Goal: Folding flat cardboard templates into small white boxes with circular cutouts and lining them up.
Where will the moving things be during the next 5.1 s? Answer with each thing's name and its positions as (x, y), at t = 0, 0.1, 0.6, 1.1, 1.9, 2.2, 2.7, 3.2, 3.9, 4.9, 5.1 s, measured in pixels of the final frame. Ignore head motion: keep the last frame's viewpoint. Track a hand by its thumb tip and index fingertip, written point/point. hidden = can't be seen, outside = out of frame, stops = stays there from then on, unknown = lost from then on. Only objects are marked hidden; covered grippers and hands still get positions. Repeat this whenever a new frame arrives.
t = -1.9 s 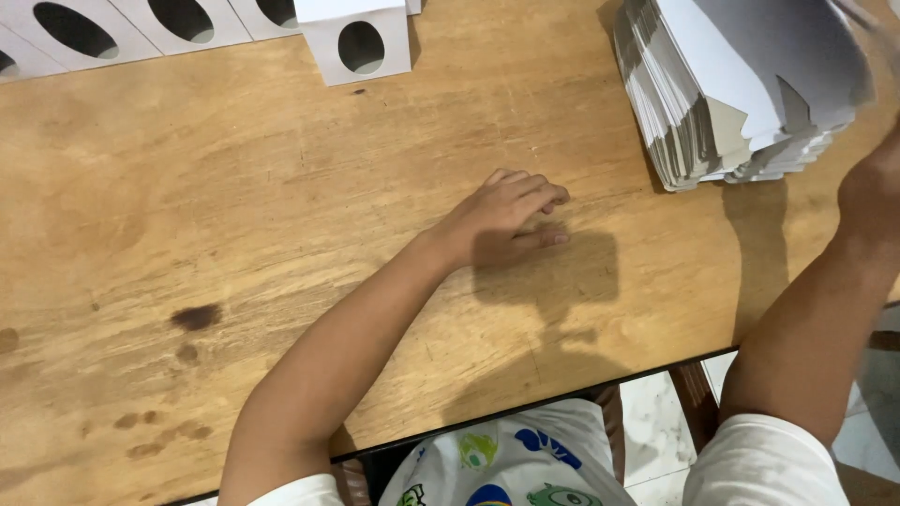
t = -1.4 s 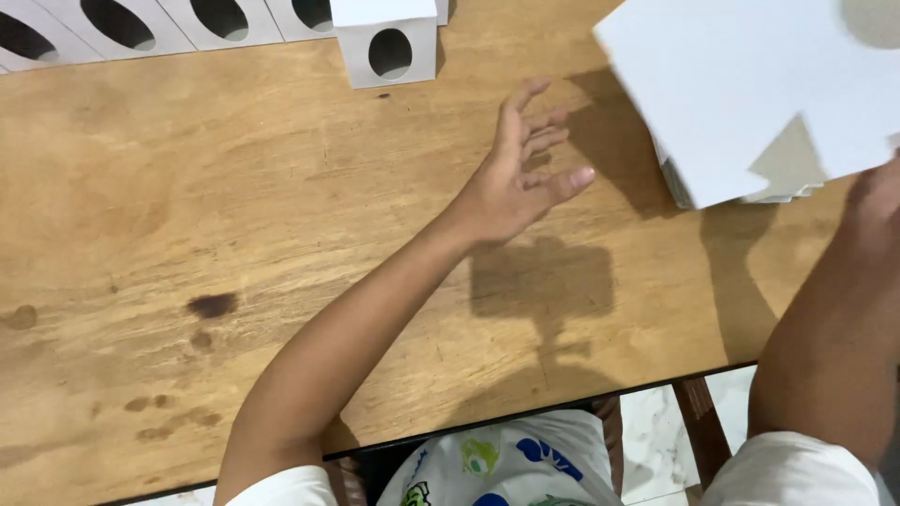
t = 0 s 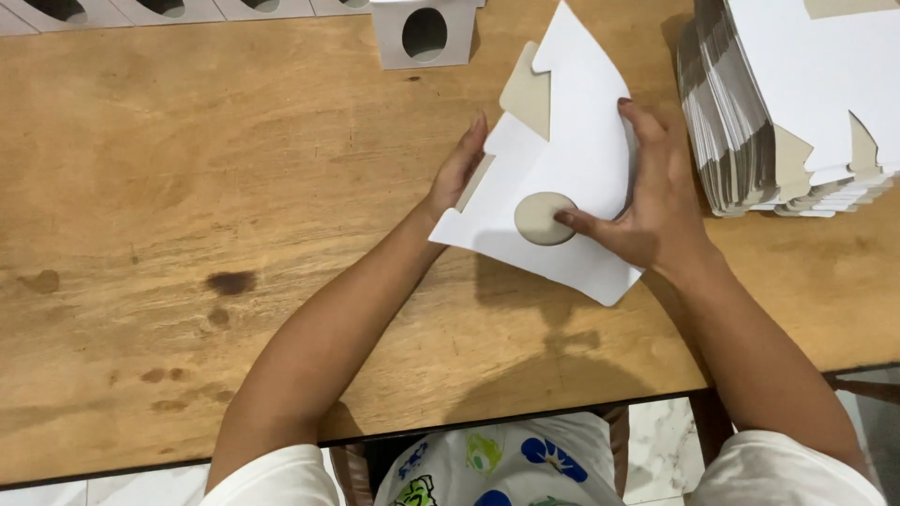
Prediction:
white cardboard box template with oval cutout: (565, 171) (565, 168) (560, 176) (569, 174) (567, 177) (576, 166) (580, 180) (571, 195) (570, 203) (582, 173) (579, 172)
left hand: (483, 115)/(556, 124) (490, 122)/(547, 130) (488, 122)/(533, 134) (500, 147)/(512, 102) (499, 205)/(490, 205) (479, 198)/(477, 207) (526, 226)/(540, 220) (529, 241)/(532, 238) (521, 253)/(549, 217) (556, 177)/(558, 146) (555, 174)/(555, 154)
right hand: (562, 217)/(627, 105) (567, 207)/(628, 105) (576, 201)/(607, 116) (588, 192)/(614, 118) (582, 178)/(581, 168) (600, 168)/(603, 160) (610, 172)/(605, 164) (580, 187)/(586, 181) (593, 216)/(586, 165) (586, 173)/(613, 159) (582, 176)/(607, 158)

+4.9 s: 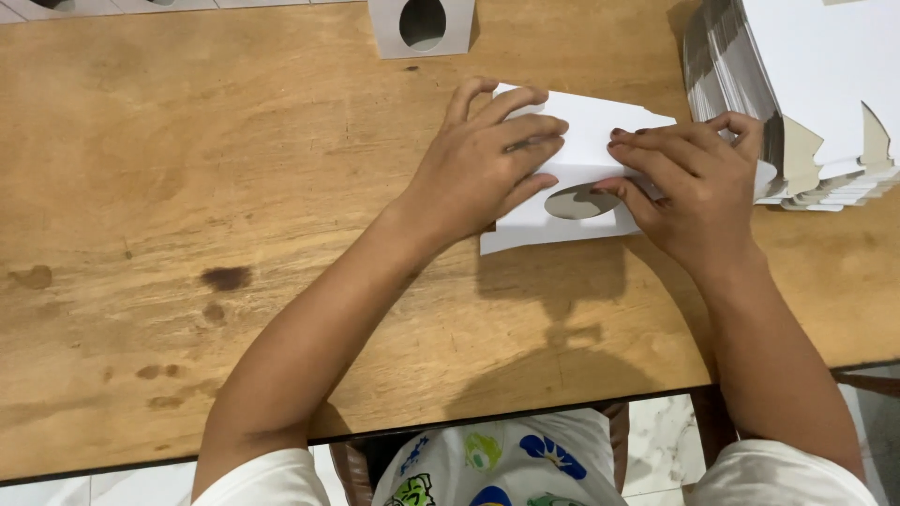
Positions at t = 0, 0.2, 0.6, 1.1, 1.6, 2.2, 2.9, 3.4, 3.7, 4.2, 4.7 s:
white cardboard box template with oval cutout: (584, 169) (580, 167) (578, 174) (573, 179) (575, 186) (575, 183) (581, 183) (590, 192) (592, 177) (598, 165) (655, 136)
left hand: (557, 172)/(558, 141) (555, 169)/(556, 149) (556, 171)/(553, 162) (555, 171)/(556, 166) (565, 175)/(551, 174) (571, 174)/(557, 183) (570, 170)/(548, 183) (582, 181)/(561, 189) (571, 176)/(551, 160) (581, 164)/(564, 125) (573, 174)/(579, 100)
right hand: (587, 168)/(615, 154) (583, 172)/(609, 153) (599, 166)/(608, 164) (602, 154)/(605, 170) (598, 152)/(601, 167) (592, 158)/(591, 168) (626, 141)/(628, 158) (648, 148)/(638, 170) (667, 140)/(652, 160) (677, 138)/(671, 139) (750, 99)/(749, 92)

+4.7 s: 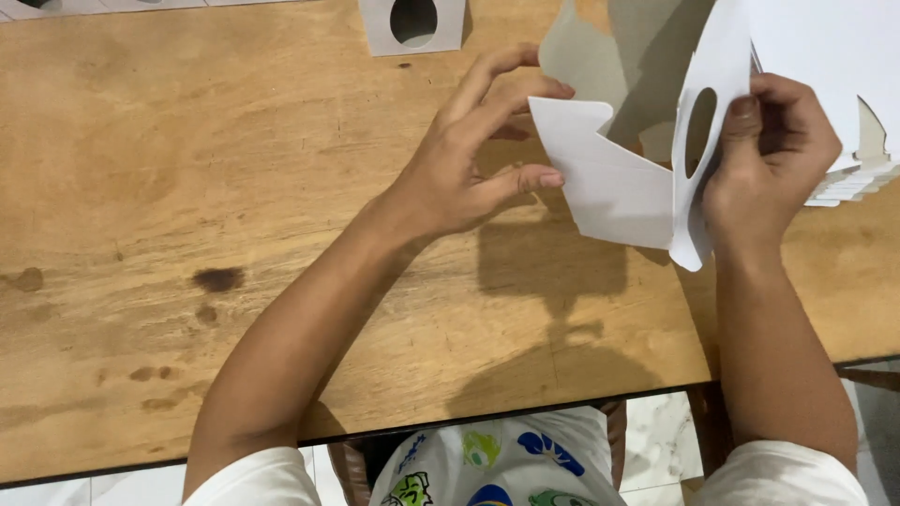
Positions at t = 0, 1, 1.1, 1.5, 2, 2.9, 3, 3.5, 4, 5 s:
white cardboard box template with oval cutout: (647, 134) (607, 129) (603, 127) (577, 125) (571, 118) (589, 121) (581, 122) (603, 110) (591, 120) (592, 135)
left hand: (563, 173)/(569, 98) (566, 164)/(562, 151) (558, 163)/(564, 157) (551, 131)/(544, 124) (546, 144)/(538, 137) (554, 164)/(559, 177) (529, 146)/(553, 167) (566, 196)/(569, 65) (562, 185)/(575, 149) (577, 195)/(590, 171)
right hand: (743, 95)/(743, 88) (696, 130)/(699, 120) (681, 128)/(704, 104) (582, 204)/(632, 127) (600, 161)/(616, 140) (616, 149)/(628, 133) (623, 148)/(625, 139) (675, 128)/(653, 128) (643, 132)/(634, 145) (634, 141)/(625, 170)

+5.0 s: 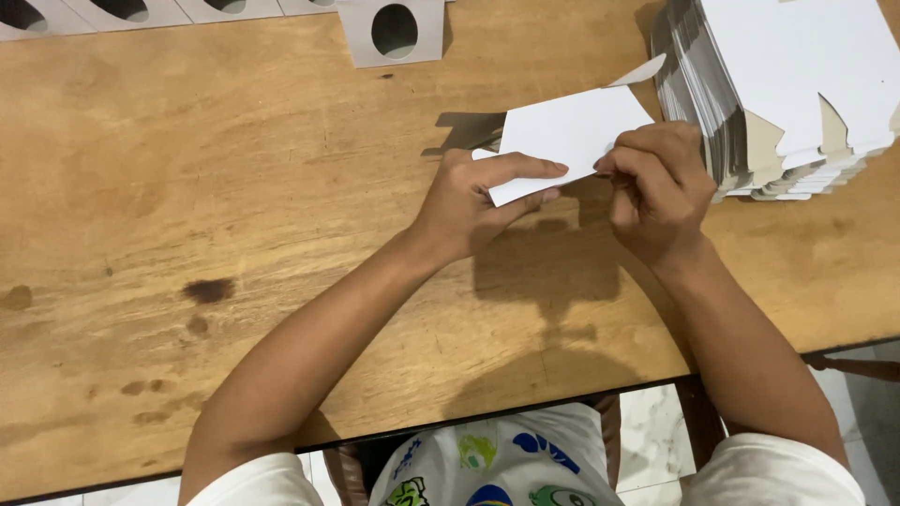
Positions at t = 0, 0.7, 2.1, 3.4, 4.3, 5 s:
white cardboard box template with oval cutout: (570, 138) (576, 133) (564, 132) (564, 132) (557, 100) (570, 114)
left hand: (557, 196)/(568, 172) (555, 198)/(557, 167) (490, 147)/(522, 101) (521, 217)/(515, 226) (522, 181)/(547, 153) (533, 188)/(546, 165)
right hand: (610, 143)/(604, 171) (592, 155)/(584, 176) (665, 115)/(633, 138) (567, 168)/(562, 184) (597, 143)/(618, 124) (627, 125)/(620, 140)

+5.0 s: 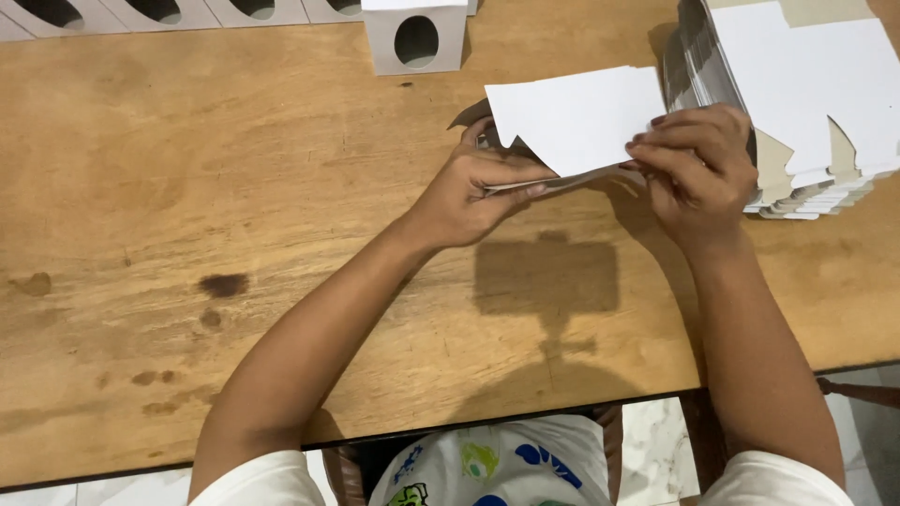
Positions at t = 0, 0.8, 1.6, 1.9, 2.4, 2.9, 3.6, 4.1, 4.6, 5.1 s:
white cardboard box template with oval cutout: (584, 124) (552, 122) (554, 127) (549, 134) (571, 91) (553, 100) (567, 138) (553, 109) (515, 75) (418, 35)
left hand: (545, 194)/(559, 172) (515, 148)/(502, 177) (539, 188)/(544, 198) (558, 227)/(560, 197) (537, 170)/(545, 156) (555, 247)/(516, 221) (564, 227)/(546, 188) (556, 205)/(543, 144) (527, 128)/(516, 97) (423, 70)/(425, 65)
right hand: (640, 136)/(632, 150) (546, 192)/(575, 177) (597, 153)/(601, 161) (578, 173)/(578, 175) (619, 184)/(662, 114) (638, 157)/(608, 109) (606, 201)/(640, 141) (608, 158)/(612, 145) (570, 8)/(557, 10) (460, 224)/(450, 165)

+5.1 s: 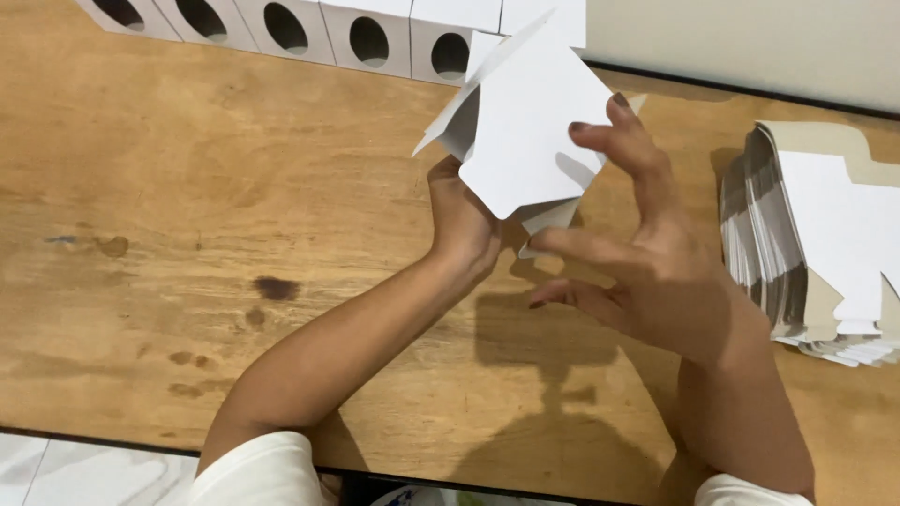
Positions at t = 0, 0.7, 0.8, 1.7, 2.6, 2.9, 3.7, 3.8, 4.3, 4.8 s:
white cardboard box template with oval cutout: (527, 126) (551, 96) (553, 87) (544, 109) (548, 122) (547, 118) (536, 118) (533, 115) (527, 111) (549, 135)
left hand: (515, 150)/(518, 146) (519, 138)/(533, 172) (533, 148)/(558, 178) (562, 188)/(560, 174) (561, 199)/(566, 200) (556, 196)/(562, 204) (563, 193)/(564, 183) (557, 188)/(559, 179) (559, 172)/(552, 165) (556, 173)/(520, 186)
right hand: (527, 296)/(537, 245) (551, 152)/(550, 150) (574, 134)/(569, 149) (587, 148)/(579, 161) (561, 163)/(559, 181) (562, 169)/(561, 174) (602, 168)/(579, 174) (577, 154)/(574, 167) (599, 149)/(599, 164) (721, 182)/(627, 130)

